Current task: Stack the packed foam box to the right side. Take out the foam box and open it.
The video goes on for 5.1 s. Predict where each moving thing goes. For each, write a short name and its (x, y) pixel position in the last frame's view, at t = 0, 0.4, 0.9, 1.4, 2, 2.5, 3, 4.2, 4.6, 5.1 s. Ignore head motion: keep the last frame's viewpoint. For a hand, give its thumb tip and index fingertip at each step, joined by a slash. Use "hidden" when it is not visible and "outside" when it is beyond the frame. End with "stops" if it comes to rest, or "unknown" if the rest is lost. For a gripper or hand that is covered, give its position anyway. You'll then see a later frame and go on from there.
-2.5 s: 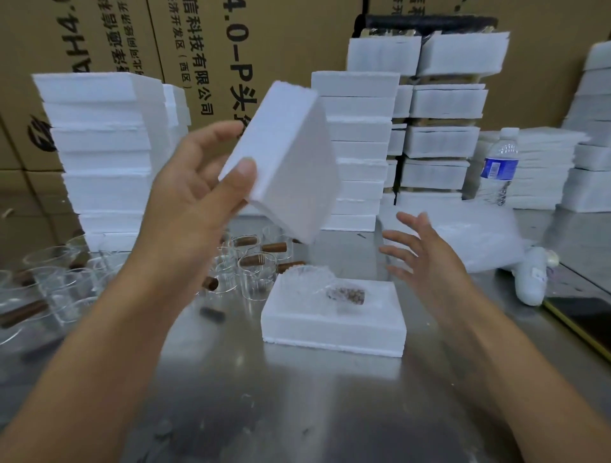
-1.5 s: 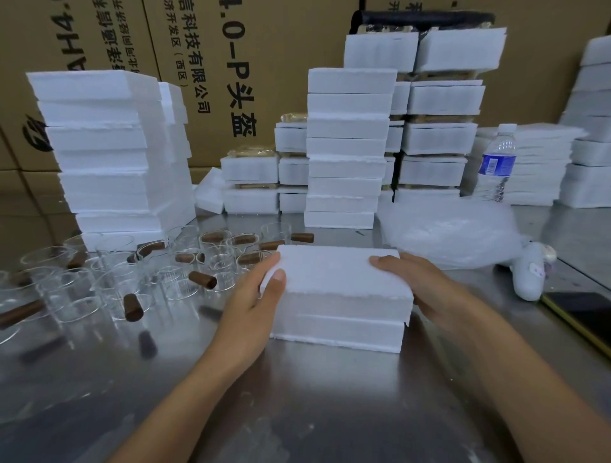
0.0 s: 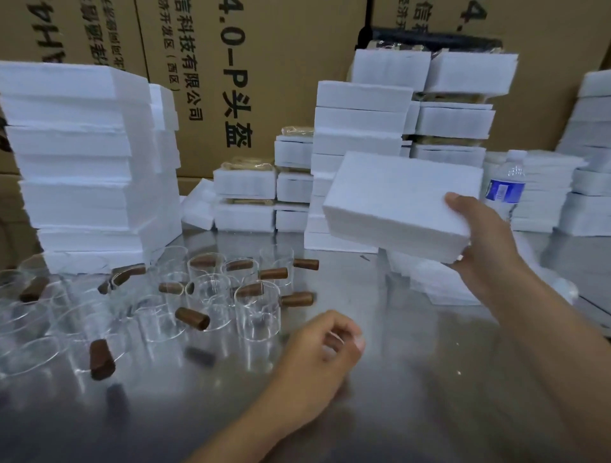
white foam box lid: (401, 196) (349, 227) (346, 237) stops
white foam box base: (393, 237) (346, 254) (340, 263) stops
white foam box lid: (69, 82) (69, 82) (69, 82) (69, 82) hidden hidden hidden hidden (367, 254) (388, 314)
white foam box base: (74, 113) (74, 113) (74, 113) (74, 113) hidden hidden hidden hidden (356, 297) (395, 373)
left hand: (357, 337)/(361, 336) (363, 339)/(357, 348) (358, 336)/(346, 350) unknown
right hand: (444, 196)/(445, 194) (369, 208)/(377, 217) (378, 223)/(385, 232) unknown

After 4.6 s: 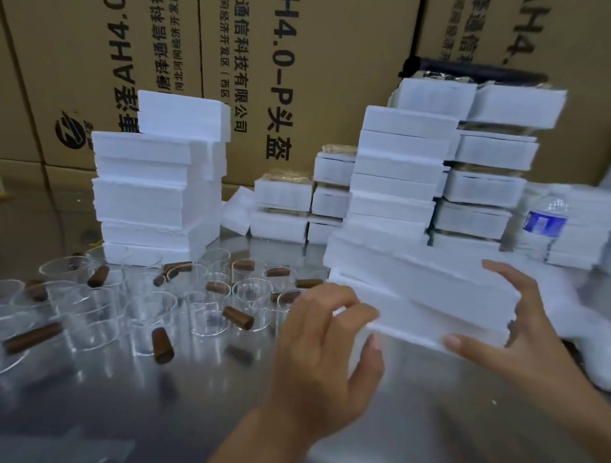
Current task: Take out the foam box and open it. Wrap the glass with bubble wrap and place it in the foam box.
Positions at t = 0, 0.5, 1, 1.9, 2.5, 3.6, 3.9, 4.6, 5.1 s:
white foam box lid: (420, 277) (426, 332) (400, 292) (209, 277) stops
white foam box base: (415, 316) (449, 391) (434, 386) (424, 382) (424, 382) (424, 382) (422, 374) (406, 380) (406, 380)
glass cup with wooden handle: (289, 311) (289, 311) (289, 311) (289, 311) (296, 320) (349, 274) (344, 271) (359, 278) (353, 272)
bubble wrap sheet: hidden hidden hidden hidden hidden hidden hidden (498, 290) (460, 255)
left hand: (371, 325)/(369, 303) (405, 365)/(398, 290) (388, 335)/(360, 288) (216, 271)/(213, 291) (264, 265)/(273, 288) (337, 262)/(350, 265) (328, 259)/(352, 257) (346, 266)/(363, 265) (334, 258)/(362, 257)
right hand: (438, 348)/(482, 267) (465, 428)/(482, 328) (458, 449)/(489, 316) (472, 325)/(467, 290) (334, 303)/(322, 309) (418, 308)/(416, 302) (395, 337)/(390, 330) (466, 312)/(475, 312) (449, 245)/(452, 254)

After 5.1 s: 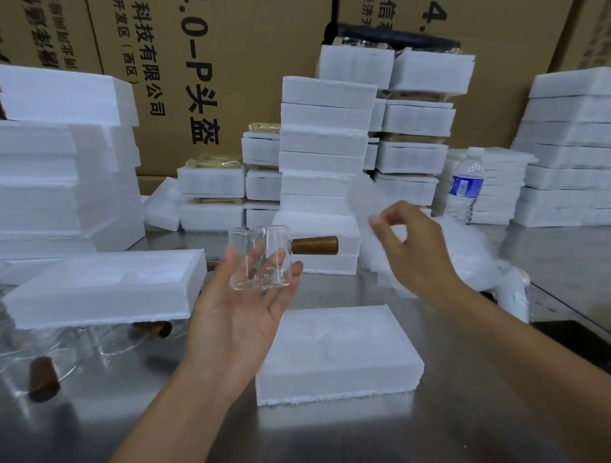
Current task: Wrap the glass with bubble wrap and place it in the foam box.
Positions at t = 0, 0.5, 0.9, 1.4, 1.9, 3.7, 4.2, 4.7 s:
glass cup with wooden handle: (260, 258) (239, 246) (286, 269) (344, 268) (378, 248) hidden (321, 271) (303, 280)
bubble wrap sheet: (382, 224) (327, 305) (325, 327) (325, 327) (289, 320) (367, 281) (367, 303) (350, 293)
left hand: (240, 244)/(273, 239) (211, 233)/(252, 228) (280, 262)/(295, 240) (359, 283)/(327, 246) (344, 297)/(328, 310) (343, 261)/(328, 239) (317, 272)/(310, 263) (298, 254)/(312, 249)
right hand: (370, 215)/(375, 225) (259, 361)/(272, 354) (360, 269)/(341, 258) (376, 279)/(371, 277) (403, 263)/(403, 258) unknown

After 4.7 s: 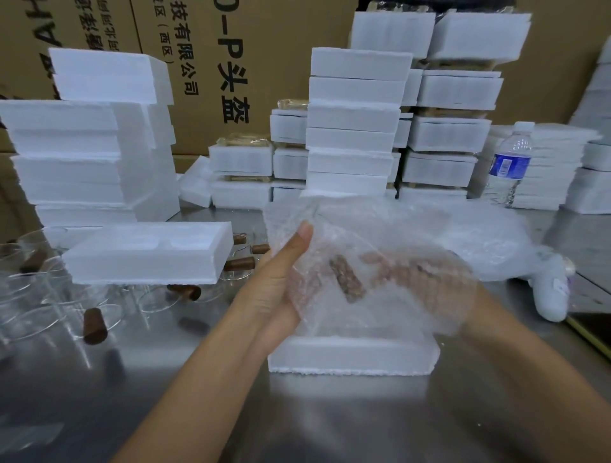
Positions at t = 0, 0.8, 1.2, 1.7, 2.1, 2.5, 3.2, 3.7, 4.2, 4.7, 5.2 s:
glass cup with wooden handle: (320, 250) (296, 242) (337, 258) (353, 283) (347, 267) (354, 281) (344, 277) (338, 270) (317, 285) (315, 298) (313, 294)
bubble wrap sheet: (368, 267) (348, 229) (374, 245) (392, 253) (347, 257) (368, 269) (340, 279) (345, 280) (323, 294) (321, 306) (322, 309)
left hand: (316, 224)/(332, 223) (311, 230)/(312, 212) (355, 261)/(325, 223) (392, 318)/(363, 265) (381, 287)/(366, 248) (389, 300)/(375, 234) (389, 306)/(351, 238) (369, 286)/(344, 264) (333, 285)/(310, 279) (327, 314)/(304, 304) (236, 236)/(207, 204)
right hand: (387, 272)/(368, 263) (399, 238)/(387, 247) (413, 225)/(405, 235) (395, 243)/(401, 236) (381, 266)/(356, 277) (368, 251)/(379, 290) (363, 262)/(357, 269) (383, 246)/(381, 241) (352, 283)/(354, 280) (343, 306)/(347, 305) (394, 279)/(398, 272)

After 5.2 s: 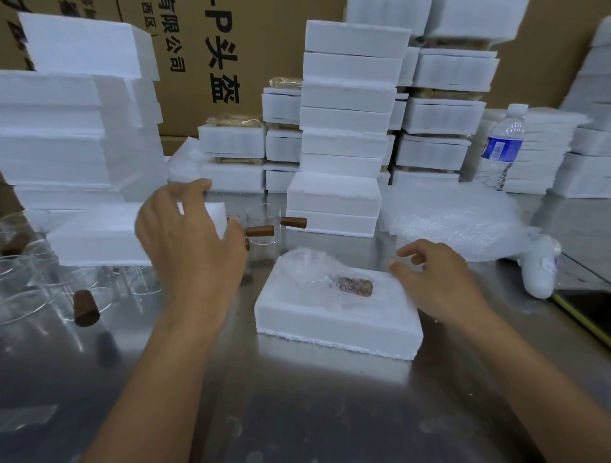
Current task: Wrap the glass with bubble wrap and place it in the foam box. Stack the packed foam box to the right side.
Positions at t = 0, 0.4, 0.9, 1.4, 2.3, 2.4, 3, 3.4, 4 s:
white foam box lid: (129, 234) (156, 210) (319, 159) (335, 242) (344, 275) (343, 276) (343, 279) (353, 245) (377, 233)
white foam box base: (338, 313) (338, 313) (338, 313) (338, 313) (338, 313) (338, 313) (335, 332) (352, 294) (371, 283)
left hand: (231, 215)/(200, 182) (221, 224)/(206, 202) (225, 175)/(255, 164) (247, 202)/(260, 182) (288, 241)/(282, 223) (287, 243)/(285, 227) (290, 245)/(297, 245) (289, 224)/(297, 219) (273, 212)/(292, 216)
right hand: (389, 259)/(393, 252) (367, 265)/(380, 272) (409, 216)/(392, 236) (406, 221)/(396, 229) (387, 248)/(383, 264) (386, 250)/(383, 266) (399, 268)/(383, 293) (411, 232)/(382, 255) (428, 219)/(404, 225)

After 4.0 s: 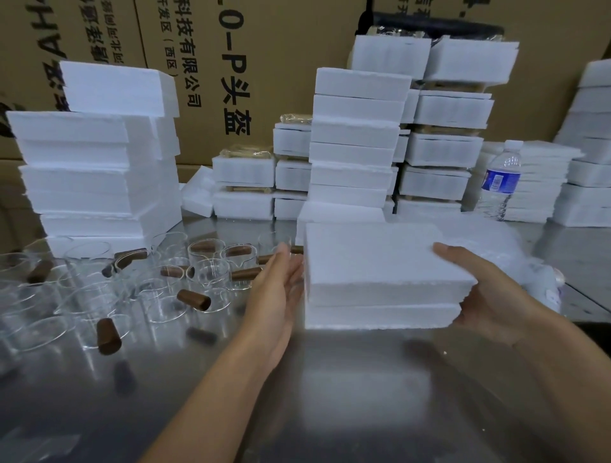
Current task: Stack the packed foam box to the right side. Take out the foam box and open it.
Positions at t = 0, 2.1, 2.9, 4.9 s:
white foam box lid: (385, 263) (357, 183) stops
white foam box base: (382, 314) (351, 207) stops

